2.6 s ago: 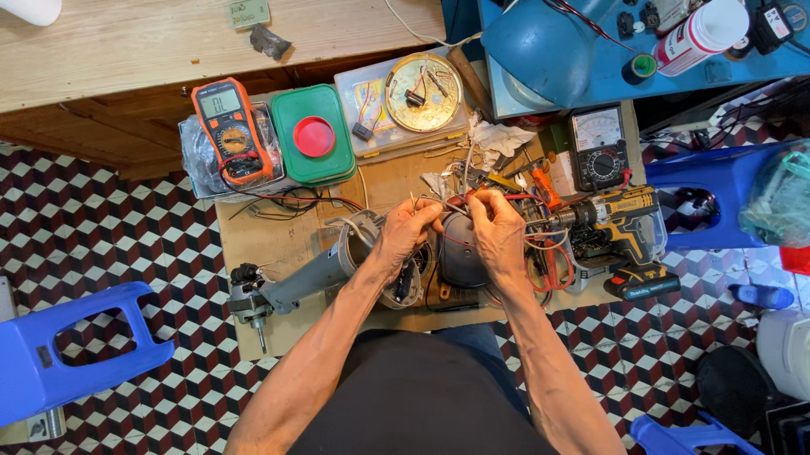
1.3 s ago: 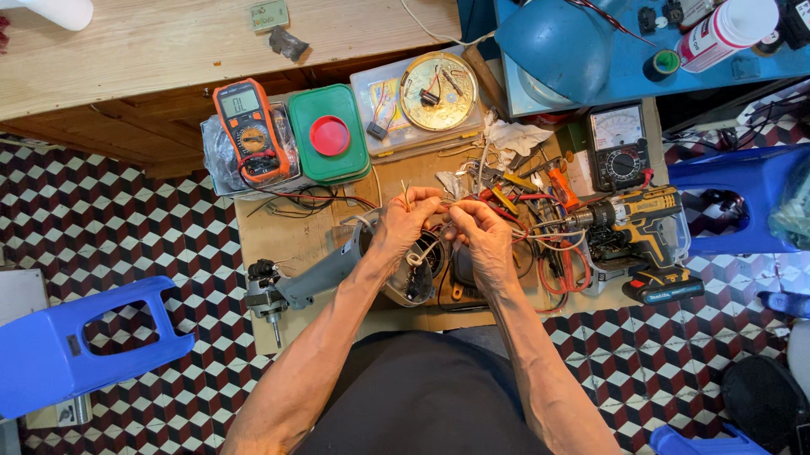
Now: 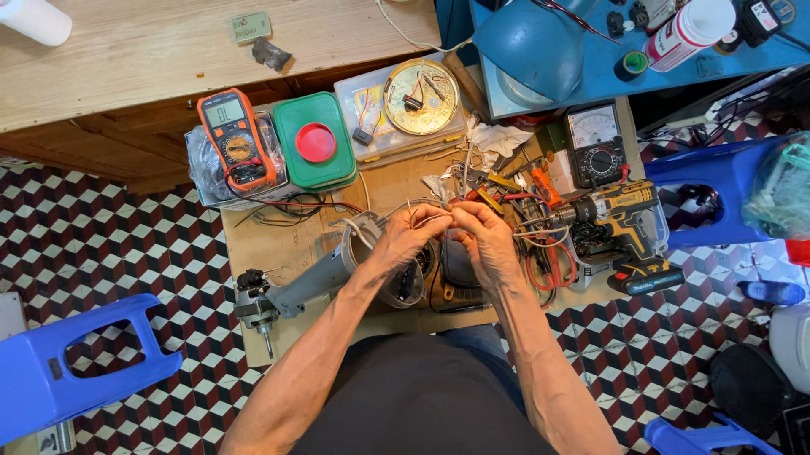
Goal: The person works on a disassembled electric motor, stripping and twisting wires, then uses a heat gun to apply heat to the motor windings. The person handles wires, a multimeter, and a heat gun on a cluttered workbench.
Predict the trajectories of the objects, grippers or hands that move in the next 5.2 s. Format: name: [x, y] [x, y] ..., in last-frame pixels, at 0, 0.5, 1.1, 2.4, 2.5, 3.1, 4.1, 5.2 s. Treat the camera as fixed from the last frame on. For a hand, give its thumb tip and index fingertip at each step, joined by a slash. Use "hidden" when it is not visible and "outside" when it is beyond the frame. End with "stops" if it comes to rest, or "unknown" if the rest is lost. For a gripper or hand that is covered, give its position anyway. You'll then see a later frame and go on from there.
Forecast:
bunch of thin red and white wires: [449, 215] [450, 216] [451, 214] [436, 212] [434, 210] [428, 204] [433, 210] [432, 210]
left hand: [443, 221]/[447, 221] [441, 220]/[447, 222] [445, 219]/[443, 218] [421, 206]/[434, 200] [420, 204]/[428, 194] [417, 201]/[422, 203] [428, 207]/[427, 210] [426, 206]/[425, 213]
right hand: [462, 213]/[457, 206] [459, 216]/[454, 212] [453, 218]/[455, 223] [453, 215]/[444, 213] [450, 215]/[442, 212] [438, 213]/[435, 203] [437, 215]/[435, 210] [442, 212]/[436, 215]

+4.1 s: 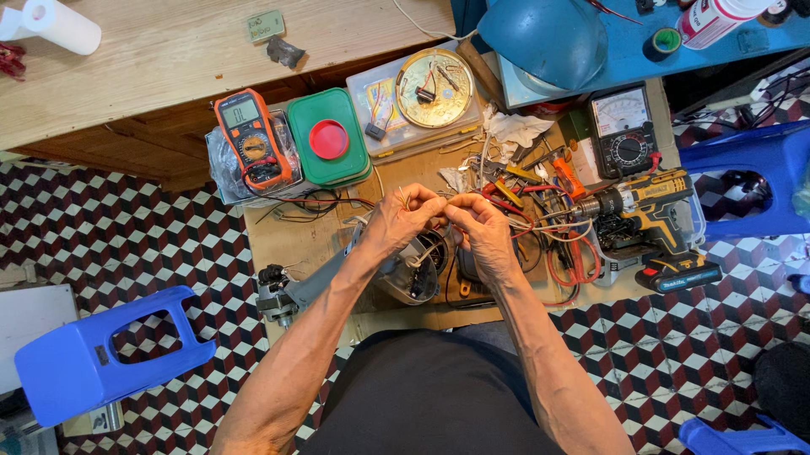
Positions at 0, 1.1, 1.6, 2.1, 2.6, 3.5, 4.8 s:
left hand: [441, 202]/[441, 205] [439, 201]/[439, 208] [438, 201]/[439, 208] [439, 203]/[438, 210] [438, 201]/[437, 209] [434, 218]/[438, 207] [441, 206]/[436, 205]

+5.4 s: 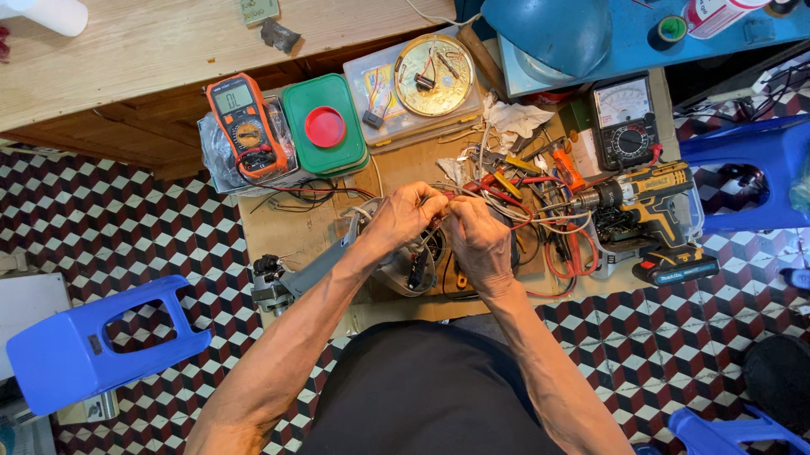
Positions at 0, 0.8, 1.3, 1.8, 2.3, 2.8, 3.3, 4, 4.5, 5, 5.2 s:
bunch of thin red and white wires: [449, 202] [451, 208] [452, 208] [448, 207] [446, 205] [446, 203] [446, 206] [447, 217] [466, 214] [459, 211] [458, 216]
left hand: [444, 198]/[440, 203] [443, 205]/[441, 202] [445, 206]/[440, 206] [441, 204]/[438, 199] [441, 204]/[440, 201] [441, 200]/[434, 200] [442, 199]/[434, 202] [449, 240]/[435, 217] [455, 217]/[450, 212] [445, 211]/[446, 207] [446, 214]/[447, 210]
right hand: [450, 211]/[455, 205] [459, 214]/[450, 212] [456, 218]/[454, 208] [466, 203]/[450, 215] [454, 211]/[443, 211] [449, 212]/[454, 206] [448, 213]/[453, 212] [452, 225]/[457, 219] [561, 259]/[562, 250] [561, 254]/[579, 239] [562, 259]/[581, 239]

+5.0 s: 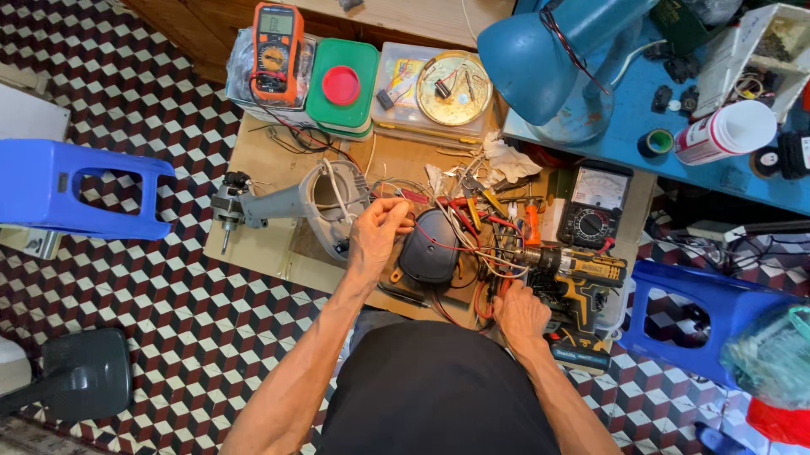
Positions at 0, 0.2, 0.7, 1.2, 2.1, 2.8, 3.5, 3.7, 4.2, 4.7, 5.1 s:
bunch of thin red and white wires: [415, 212] [412, 216] [407, 218] [414, 204] [412, 195] [410, 198] [418, 202] [415, 207] [412, 212] [393, 217] [393, 217]
red-handled scissors: [496, 276] [496, 276] [502, 289] [496, 273] [419, 247] [416, 233] [455, 282] [455, 280] [484, 268] hidden hidden
left hand: [402, 205]/[406, 204] [401, 208]/[407, 206] [395, 212]/[401, 214] [404, 197]/[414, 197] [410, 198]/[414, 198] [409, 200]/[413, 199] [409, 199]/[412, 202] [404, 201]/[408, 203] [406, 192]/[406, 196] [393, 185]/[380, 181] [450, 233]/[445, 213]
right hand: [495, 299]/[517, 293] [493, 303]/[517, 293] [491, 305]/[521, 300] [479, 286]/[513, 292] [420, 268]/[451, 255] [414, 256]/[439, 249] [460, 310]/[480, 293] [463, 306]/[478, 286] [497, 287]/[509, 280] outside/[794, 224] [740, 208]/[791, 180]

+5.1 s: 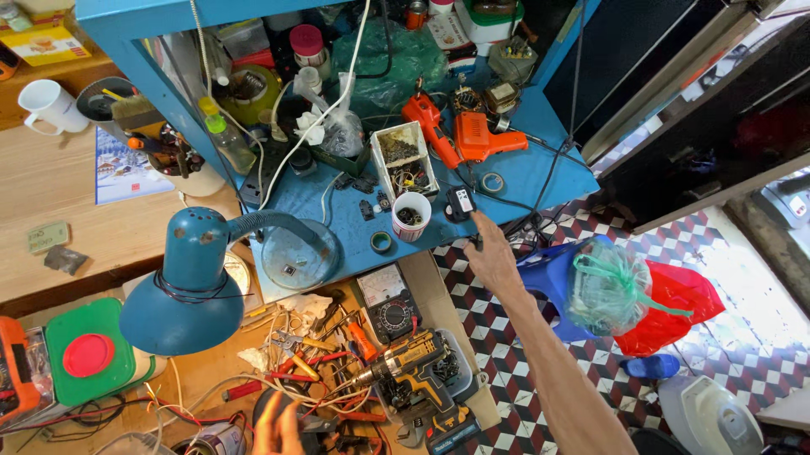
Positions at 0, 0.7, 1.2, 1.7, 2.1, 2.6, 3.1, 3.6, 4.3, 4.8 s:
bulky orange soldering heat gun: [478, 136] [478, 136] [478, 136] [478, 136] [478, 136] [469, 153] [479, 124] [457, 164] [392, 258] [334, 342]
left hand: [291, 403]/[277, 388] [418, 357]/[421, 363] [512, 281]/[505, 275] [522, 204]/[514, 213] [522, 196]/[513, 197] [517, 227]/[504, 223] [526, 214]/[508, 210] [498, 154]/[480, 144] [368, 279]/[348, 253] [377, 328]/[361, 304]
right hand: [466, 243]/[476, 210] [546, 316]/[547, 306] [525, 195]/[525, 197] [559, 202]/[552, 206] [493, 163]/[482, 140] [494, 173]/[489, 149] [504, 156]/[502, 132] [492, 202]/[487, 155] [547, 194]/[513, 199] [502, 299]/[498, 295]

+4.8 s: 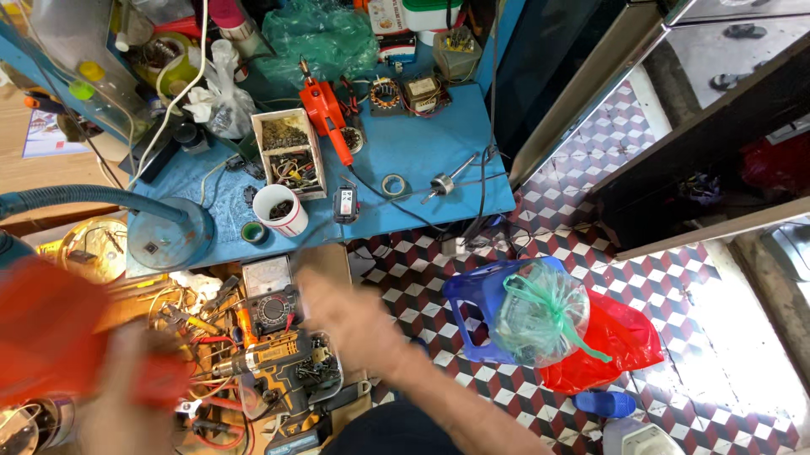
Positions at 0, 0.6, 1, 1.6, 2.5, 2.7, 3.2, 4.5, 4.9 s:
bulky orange soldering heat gun: [57, 335] [287, 275] [255, 296] [77, 262] hidden hidden [204, 317] [563, 227] [491, 203]
small metal rotor with shaft: [442, 185] [459, 183] [398, 156] [382, 147] stops
white power strip: [453, 245] [453, 245] [453, 245] [448, 248] [412, 160] [410, 156] [427, 158] [438, 149] [449, 79]
left hand: [121, 327]/[145, 297] [338, 304]/[342, 292] [313, 327]/[311, 313] [180, 295]/[160, 262] [113, 369]/[98, 334] [95, 377]/[71, 341] [291, 348]/[287, 319] [445, 175]/[443, 182] [445, 113]/[442, 118]
right hand: [306, 315]/[302, 310] [439, 184]/[474, 184] [389, 160]/[405, 138] [452, 238]/[452, 240] [467, 52]/[455, 71] [421, 68]/[417, 61] [426, 202]/[424, 196] [574, 291]/[563, 297] [486, 260]/[498, 251]

